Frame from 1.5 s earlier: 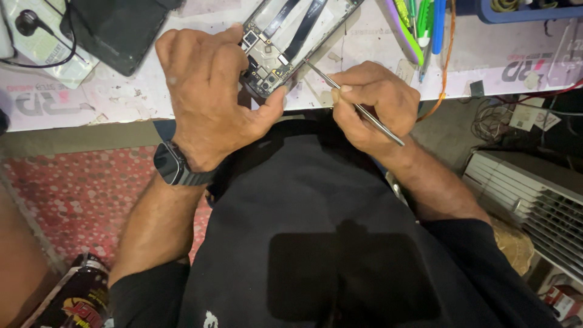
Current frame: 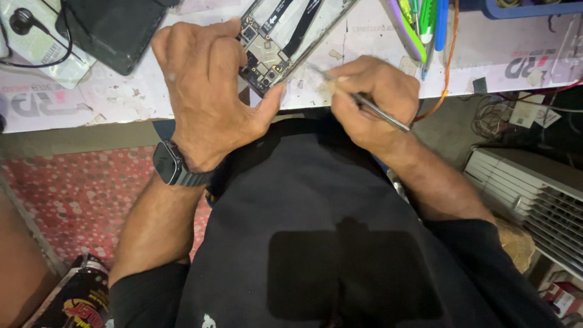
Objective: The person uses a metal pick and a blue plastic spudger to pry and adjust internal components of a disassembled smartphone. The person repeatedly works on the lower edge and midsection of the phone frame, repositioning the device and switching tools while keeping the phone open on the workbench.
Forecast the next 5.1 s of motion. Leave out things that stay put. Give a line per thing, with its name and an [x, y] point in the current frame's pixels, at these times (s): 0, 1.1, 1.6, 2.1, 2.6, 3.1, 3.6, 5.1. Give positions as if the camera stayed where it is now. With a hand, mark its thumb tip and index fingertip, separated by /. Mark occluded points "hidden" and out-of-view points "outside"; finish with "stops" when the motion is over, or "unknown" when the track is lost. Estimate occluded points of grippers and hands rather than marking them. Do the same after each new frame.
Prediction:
metal tweezers (pick): [361, 98] [404, 76] [333, 65] [311, 71] [352, 127] [383, 80] [372, 80] [372, 86]
left hand: [278, 87]/[238, 64] [263, 90]/[227, 70] [273, 86]/[237, 64] [274, 85]/[241, 62] [274, 87]/[238, 63] [275, 88]/[233, 65] [274, 90]/[235, 67] [273, 86]/[239, 64]
right hand: [336, 84]/[350, 80] [373, 64]/[375, 54] [326, 56]/[314, 51] [323, 55]/[320, 39] [333, 124]/[345, 112] [363, 87]/[368, 72] [356, 77]/[359, 68] [346, 82]/[355, 72]

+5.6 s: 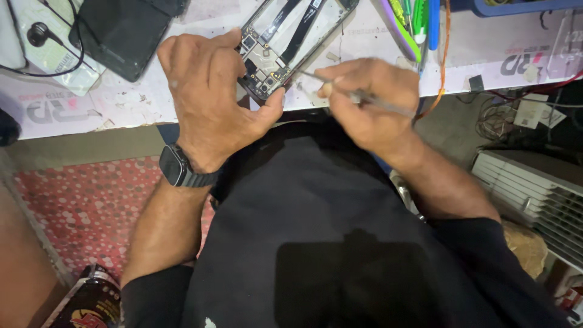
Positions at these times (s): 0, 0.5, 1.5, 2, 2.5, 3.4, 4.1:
metal tweezers (pick): [357, 94] [386, 71] [387, 80] [374, 90] [376, 86] [379, 79] [379, 82]
left hand: [273, 90]/[238, 73] [266, 89]/[233, 74] [259, 93]/[223, 73] [260, 95]/[224, 74] [259, 94]/[221, 75] [259, 97]/[224, 74] [258, 96]/[219, 78]
right hand: [341, 80]/[346, 78] [355, 53]/[365, 50] [364, 60]/[379, 56] [355, 70]/[371, 70] [359, 68]/[375, 70] stops

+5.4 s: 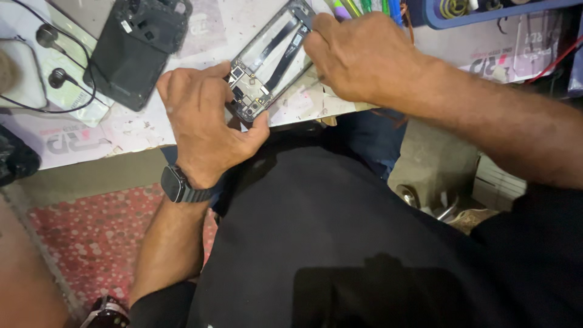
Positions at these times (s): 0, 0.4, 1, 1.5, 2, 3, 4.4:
metal tweezers (pick): hidden [347, 161] [391, 85] [369, 89] [367, 87] [369, 81] [362, 113]
right hand: [322, 59]/[329, 46] [329, 150]/[339, 139] [348, 75]/[354, 69] [341, 75]/[362, 74] [337, 76]/[355, 76] [337, 71]/[354, 71] [365, 118]/[375, 88]

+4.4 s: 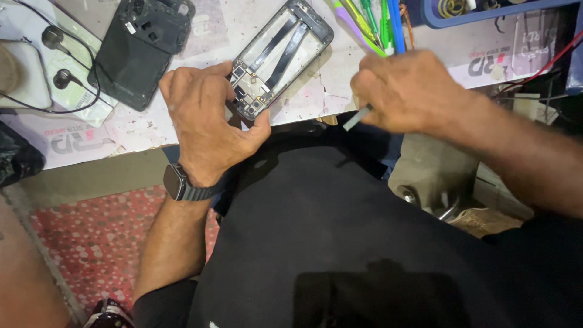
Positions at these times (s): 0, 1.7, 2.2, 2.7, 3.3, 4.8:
disassembled smartphone frame: [278, 58] [289, 49] [290, 48] [283, 59] [278, 67] [277, 66]
metal tweezers (pick): [363, 113] hidden hidden hidden [352, 47] [381, 56]
black phone battery with orange tab: hidden [129, 39] [136, 53] [140, 50] stops
left hand: [263, 111]/[229, 94] [286, 94]/[260, 66] [287, 97]/[261, 66] [269, 107]/[240, 80] [257, 120]/[225, 90] [274, 105]/[246, 62]
right hand: [365, 117]/[375, 88] outside [200, 0]/[212, 3] [357, 37]/[368, 17] [333, 58]/[329, 27] [355, 44]/[351, 37]

